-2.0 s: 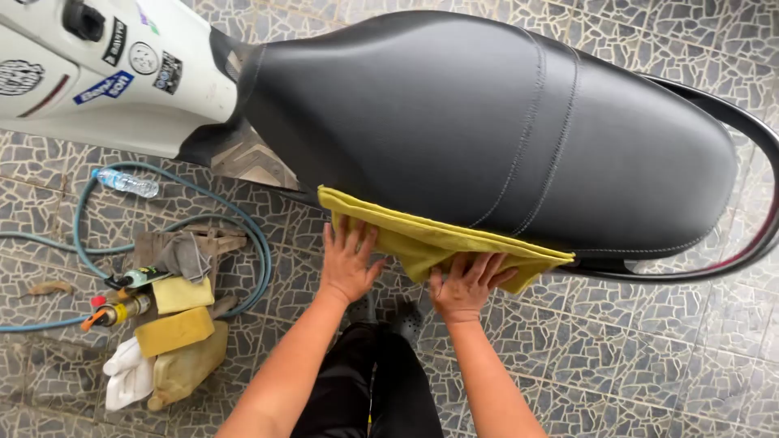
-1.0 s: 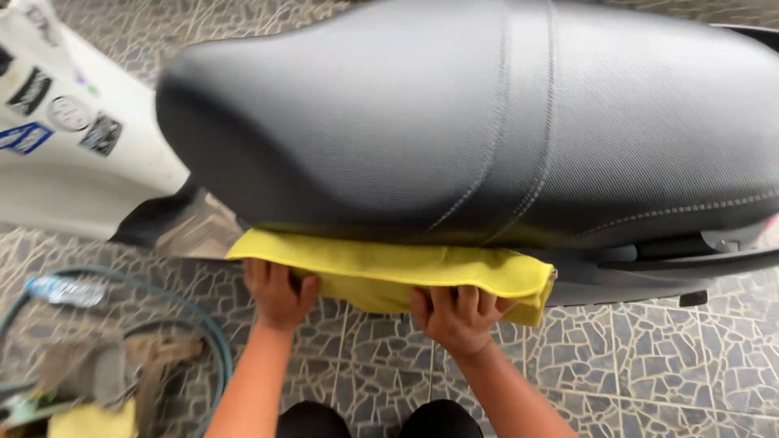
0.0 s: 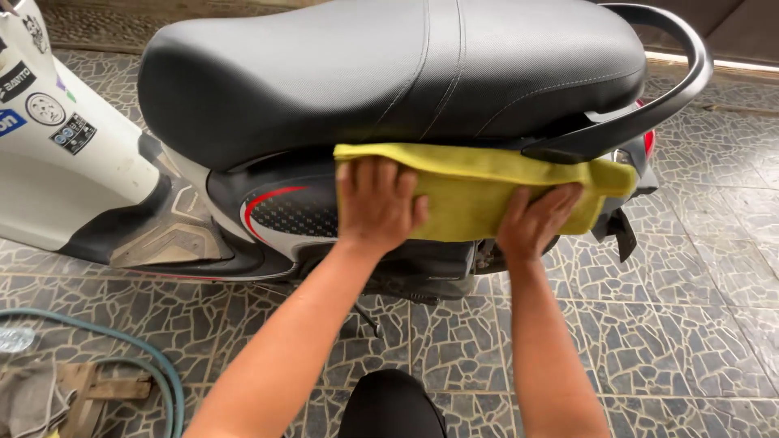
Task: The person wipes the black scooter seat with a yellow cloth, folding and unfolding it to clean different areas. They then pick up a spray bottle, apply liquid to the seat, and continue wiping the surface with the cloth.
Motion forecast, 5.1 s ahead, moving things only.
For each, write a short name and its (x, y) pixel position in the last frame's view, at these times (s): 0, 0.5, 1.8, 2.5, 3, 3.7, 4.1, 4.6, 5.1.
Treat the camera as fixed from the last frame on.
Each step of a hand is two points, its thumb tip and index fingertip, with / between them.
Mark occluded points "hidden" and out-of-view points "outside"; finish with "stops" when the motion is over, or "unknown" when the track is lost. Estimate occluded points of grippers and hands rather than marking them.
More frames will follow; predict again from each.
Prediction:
yellow microfiber cloth: (475, 192) (442, 216) (360, 251) (470, 187) (501, 194) (561, 191) (589, 184) (486, 183) (493, 187)
left hand: (425, 198)/(406, 180) (376, 227)/(365, 206) (315, 270)/(268, 238) (419, 209)/(388, 160) (460, 217)/(444, 163) (516, 225)/(518, 185) (549, 218)/(559, 186) (437, 203)/(412, 148) (445, 207)/(430, 154)
right hand: (524, 189)/(565, 180) (484, 220)/(535, 214) (365, 254)/(394, 250) (513, 189)/(564, 154) (529, 200)/(572, 170) (590, 195)/(625, 156) (628, 146)/(659, 117) (543, 169)/(584, 135) (565, 179)/(586, 153)

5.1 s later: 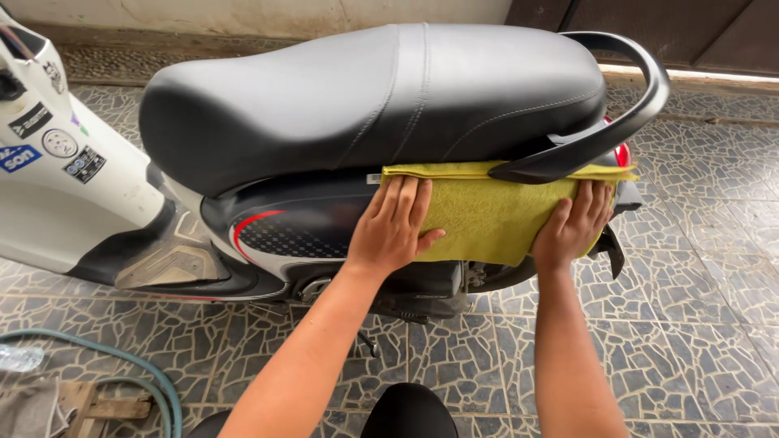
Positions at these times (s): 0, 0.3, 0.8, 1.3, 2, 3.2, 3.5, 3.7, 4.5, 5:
yellow microfiber cloth: (493, 211) (421, 213) (303, 224) (268, 240) (347, 240) (293, 212) (212, 263) (164, 235) (136, 233) (109, 234)
left hand: (444, 230)/(427, 180) (360, 232)/(334, 178) (251, 243)/(225, 197) (229, 262)/(203, 233) (302, 254)/(272, 222) (230, 223)/(197, 186) (11, 243)/outside outside outside outside
right hand: (567, 202)/(587, 176) (480, 215)/(515, 188) (319, 207)/(340, 178) (235, 245)/(258, 206) (364, 243)/(397, 189) (393, 183)/(391, 171) (364, 231)/(347, 203) (368, 159)/(339, 152) (400, 148)/(384, 130) (394, 109)/(386, 91)

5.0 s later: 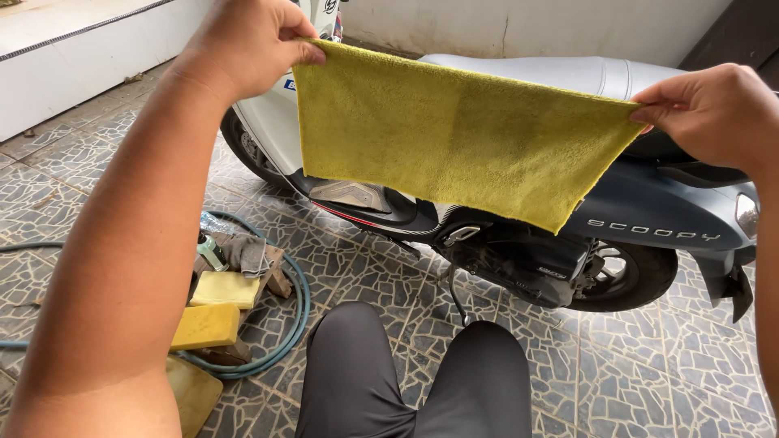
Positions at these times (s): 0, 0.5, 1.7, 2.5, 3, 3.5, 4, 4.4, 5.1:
yellow microfiber cloth: (453, 134) (463, 149) (470, 196) (526, 178) (602, 192) (603, 203) (644, 161) (649, 157) (666, 138)
left hand: (322, 58)/(314, 59) (365, 62)/(366, 54) (471, 136)/(460, 130) (475, 151)/(476, 128) (554, 163)/(562, 119) (577, 165)/(577, 124) (568, 158)/(574, 124) (568, 161)/(577, 123) (562, 159)/(577, 123)
right hand: (637, 113)/(634, 101) (584, 79)/(583, 85) (511, 139)/(505, 106) (617, 133)/(603, 129) (590, 183)/(600, 158) (565, 201)/(603, 179) (607, 148)/(657, 119) (608, 143)/(648, 98) (643, 100)/(664, 86)

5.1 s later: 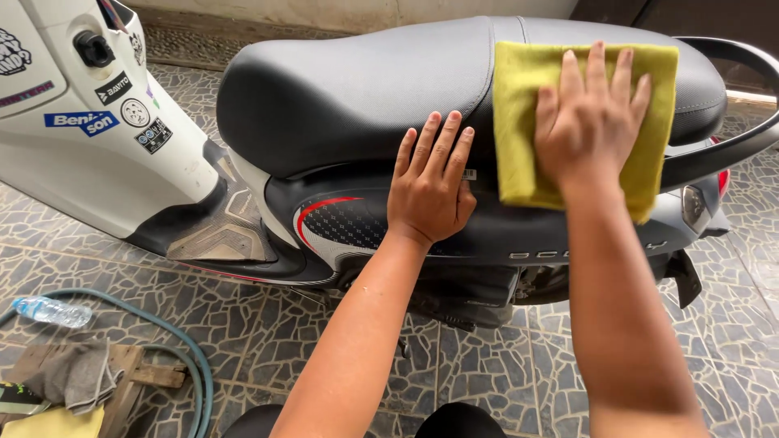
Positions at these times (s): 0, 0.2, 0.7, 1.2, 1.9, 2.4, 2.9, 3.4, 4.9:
yellow microfiber cloth: (584, 125) (575, 129) (595, 121) (573, 149) (555, 218) (590, 223) (638, 216) (628, 243) (700, 198)
left hand: (464, 180)/(471, 131) (460, 179)/(468, 129) (458, 181)/(470, 132) (459, 178)/(469, 130) (455, 189)/(486, 136) (458, 193)/(501, 152) (564, 200)/(616, 160) (579, 207)/(631, 165) (579, 213)/(630, 171)
right hand: (548, 82)/(571, 53) (537, 102)/(563, 62) (556, 84)/(585, 59) (522, 143)/(570, 89) (520, 229)/(554, 195) (564, 230)/(600, 205) (638, 205)/(673, 179) (588, 249)/(620, 227) (688, 177)/(708, 155)

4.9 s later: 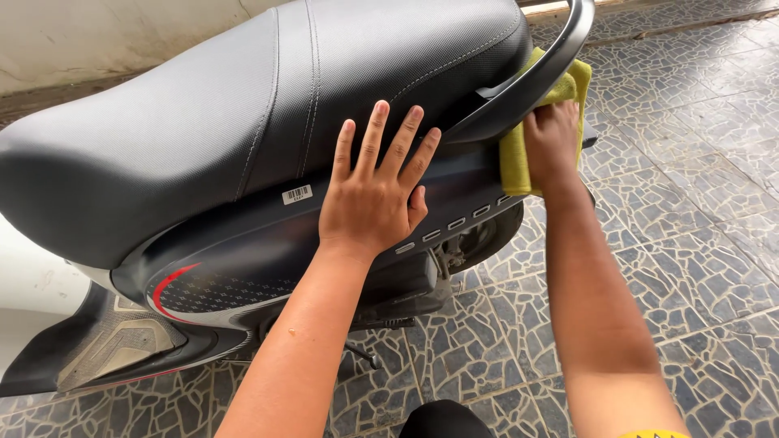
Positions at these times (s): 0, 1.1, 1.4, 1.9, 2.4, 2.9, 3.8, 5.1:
yellow microfiber cloth: (545, 122) (506, 194) (479, 186) (479, 190) (363, 198) (320, 221) (281, 238) (268, 223)
left hand: (418, 185)/(439, 127) (416, 186)/(435, 128) (397, 177)/(401, 118) (207, 235)/(162, 182) (194, 232)/(151, 180) (186, 232)/(153, 182) (187, 223)/(151, 175) (172, 233)/(152, 218)
right hand: (526, 106)/(538, 80) (451, 229)/(479, 185) (411, 216)/(438, 172) (412, 212)/(448, 180) (356, 204)/(363, 165) (328, 209)/(327, 187) (323, 159)/(305, 158) (333, 167)/(327, 164)

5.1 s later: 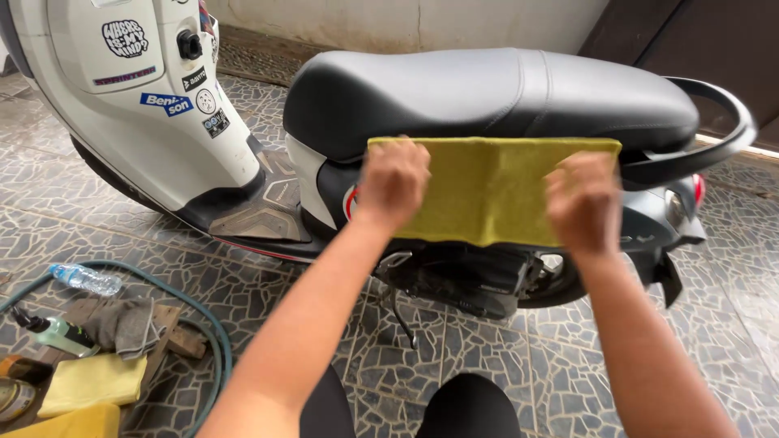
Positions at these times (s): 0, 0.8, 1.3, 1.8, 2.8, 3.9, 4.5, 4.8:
yellow microfiber cloth: (491, 191) (432, 202) (387, 207) (458, 240) (543, 223) (484, 203) (459, 202) (457, 208)
left hand: (418, 167)/(413, 151) (366, 214)/(358, 178) (325, 216)/(313, 188) (414, 248)/(396, 213) (505, 242)/(513, 198) (413, 202)/(396, 164) (360, 182)/(362, 169) (349, 170)/(353, 169)
right hand: (563, 173)/(564, 169) (431, 204)/(445, 173) (366, 213)/(358, 171) (474, 261)/(489, 241) (544, 256)/(594, 237) (493, 199)/(525, 168) (554, 164)/(548, 153) (579, 179)/(566, 174)

